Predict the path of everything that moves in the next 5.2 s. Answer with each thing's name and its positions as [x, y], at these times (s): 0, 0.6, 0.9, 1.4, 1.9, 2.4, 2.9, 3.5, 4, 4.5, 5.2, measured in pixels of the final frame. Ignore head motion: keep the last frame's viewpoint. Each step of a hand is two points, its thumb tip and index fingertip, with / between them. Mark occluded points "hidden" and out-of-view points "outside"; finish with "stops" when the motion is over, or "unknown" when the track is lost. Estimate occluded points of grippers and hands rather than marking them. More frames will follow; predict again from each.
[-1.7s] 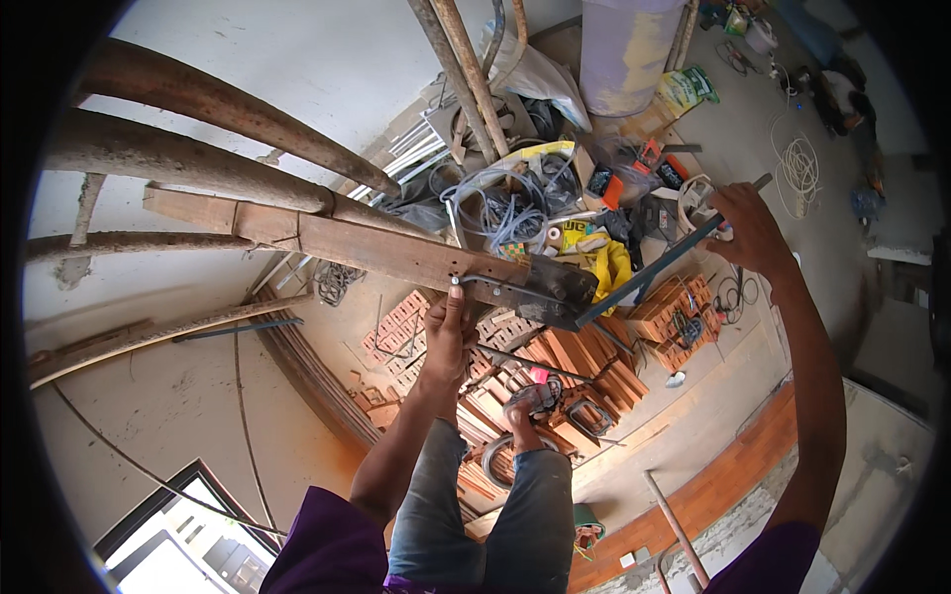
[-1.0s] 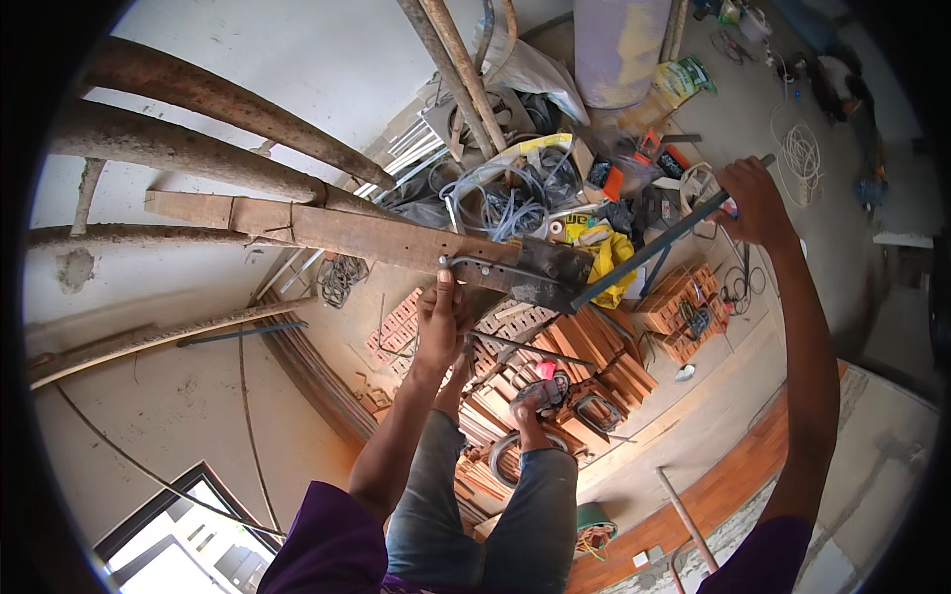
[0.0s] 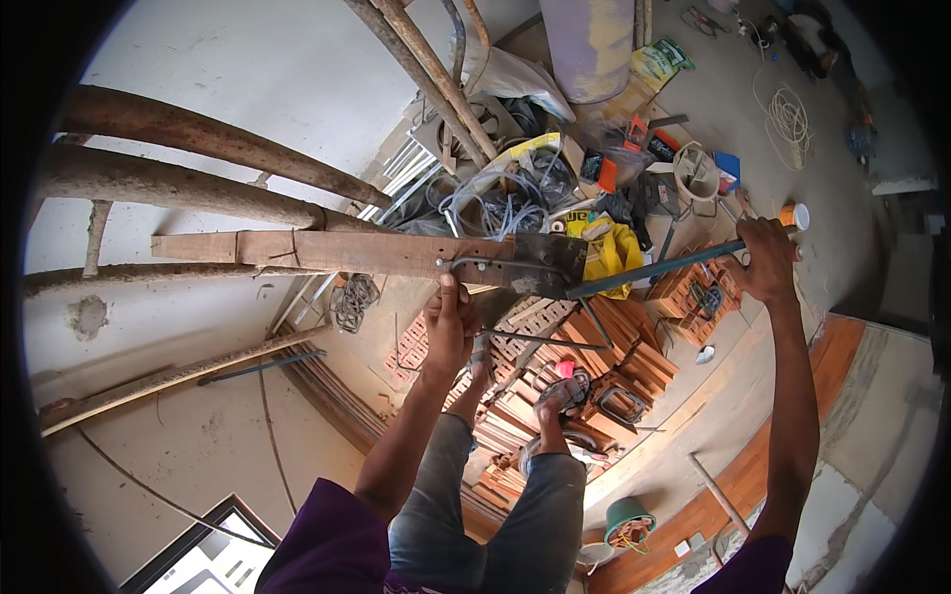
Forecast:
blue rebar bending wrench: [676, 263] [678, 249] [671, 239] [671, 266] [679, 298] [676, 275] [679, 293] [677, 292] [674, 318] [674, 320] [664, 345]
left hand: [444, 277]/[462, 301] [441, 278]/[457, 308] [438, 279]/[457, 301] [439, 283]/[458, 304] [437, 282]/[455, 308] [437, 279]/[452, 304] [439, 282]/[441, 308] [436, 285]/[445, 307] [439, 279]/[451, 300] [440, 283]/[449, 306] [436, 289]/[443, 322]
right hand: [726, 259]/[741, 232] [718, 237]/[732, 208] [720, 229]/[729, 202] [727, 262]/[741, 243] [720, 301]/[742, 289] [726, 276]/[741, 261] [726, 295]/[746, 287] [726, 293]/[743, 286] [715, 325]/[737, 325] [716, 324]/[740, 328] [698, 354]/[720, 354]

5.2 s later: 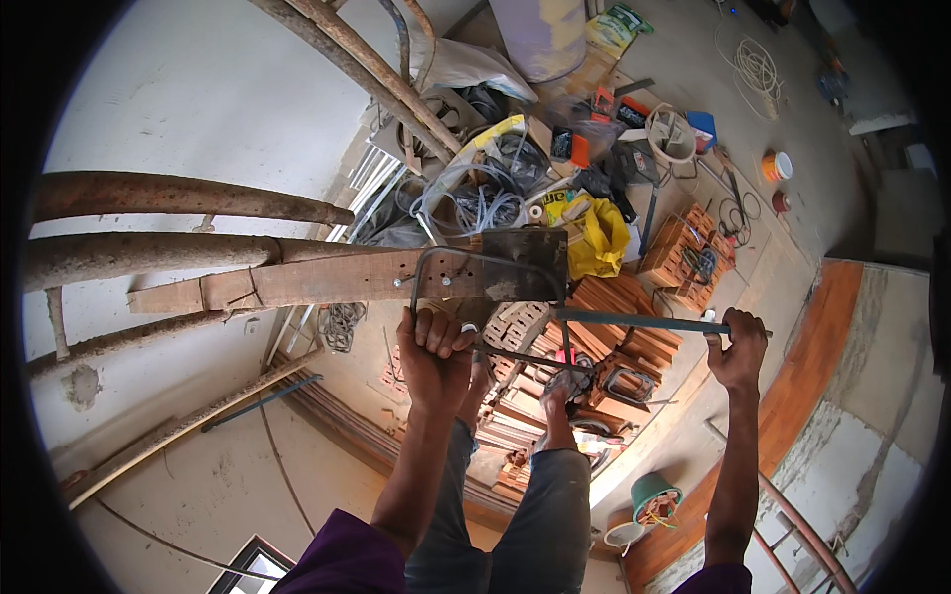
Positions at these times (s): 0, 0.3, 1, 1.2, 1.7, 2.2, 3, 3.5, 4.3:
blue rebar bending wrench: [664, 324] [663, 334] [628, 370] [625, 371] [653, 352] [653, 282] [563, 99] [482, 124] [692, 222]
bent rebar stirrup: [489, 304] [490, 304] [479, 303] [481, 302] [483, 303] [489, 298] [477, 326] [507, 319] [510, 323]
left hand: [405, 306]/[418, 341] [407, 307]/[419, 343] [406, 307]/[417, 342] [408, 305]/[418, 343] [403, 308]/[427, 316] [402, 307]/[432, 311] [424, 381]/[459, 385] [508, 378]/[506, 358] [454, 330]/[477, 332]
right hand: [702, 329]/[725, 324] [700, 342]/[724, 342] [670, 397]/[687, 414] [668, 401]/[685, 411] [691, 376]/[712, 379] [576, 357]/[573, 375] [574, 245]/[599, 270] [542, 220]/[568, 232] [689, 295]/[683, 324]

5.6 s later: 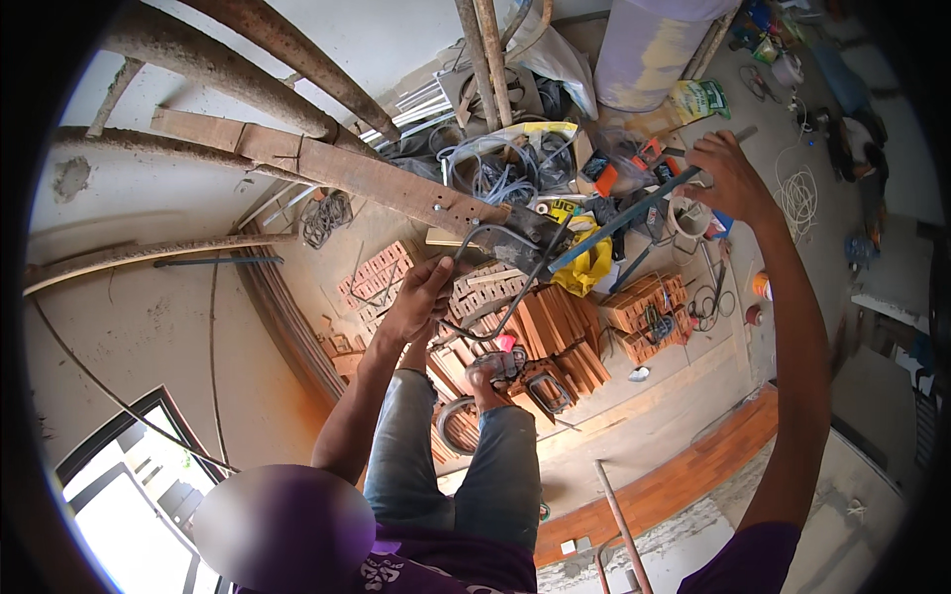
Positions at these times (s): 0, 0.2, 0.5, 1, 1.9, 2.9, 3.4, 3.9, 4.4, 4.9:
blue rebar bending wrench: [642, 206] [626, 200] [626, 197] [671, 235] [640, 331] [603, 404] [674, 259] [657, 207] [654, 201] [611, 182]
left hand: [447, 260]/[469, 271] [447, 261]/[469, 270] [445, 261]/[467, 271] [435, 268]/[457, 289] [502, 329]/[507, 312] [480, 317]/[460, 303] [466, 292]/[465, 276] [445, 245]/[427, 231] [432, 234]/[435, 246] [431, 230]/[438, 244]
right hand: [679, 197]/[697, 169] [670, 181]/[680, 144] [667, 181]/[678, 144] [708, 228]/[730, 195] [645, 363]/[637, 383] [605, 426]/[592, 444] [701, 268]/[726, 258] [685, 204]/[708, 180] [681, 198]/[697, 167] [646, 157]/[651, 112]

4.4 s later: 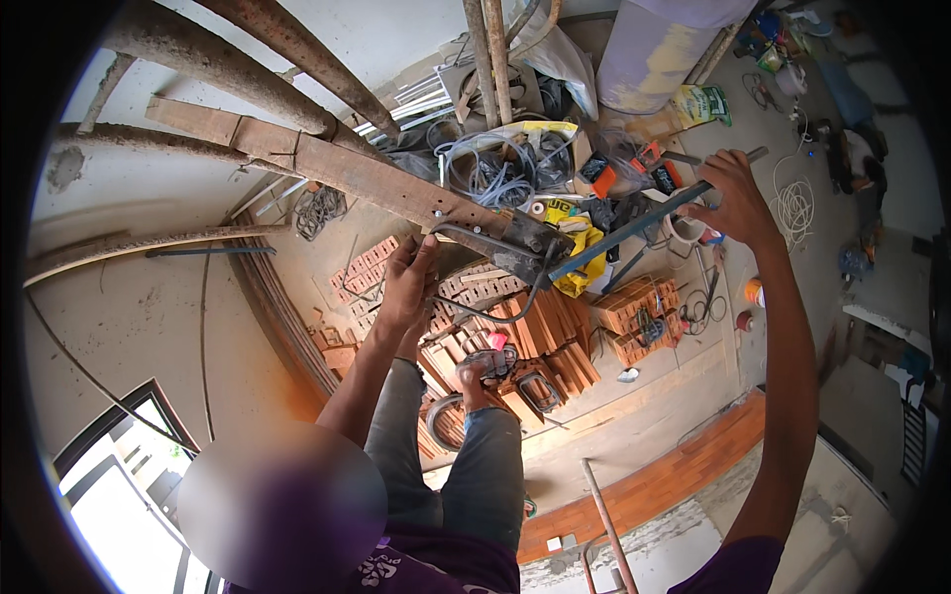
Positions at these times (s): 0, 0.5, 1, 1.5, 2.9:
blue rebar bending wrench: [657, 214] [614, 193] [613, 203] [617, 200] [651, 216]
right hand: [684, 213]/[702, 183] [652, 169]/[659, 125] [654, 177]/[663, 133] [655, 176]/[665, 134] [679, 215]/[696, 175]

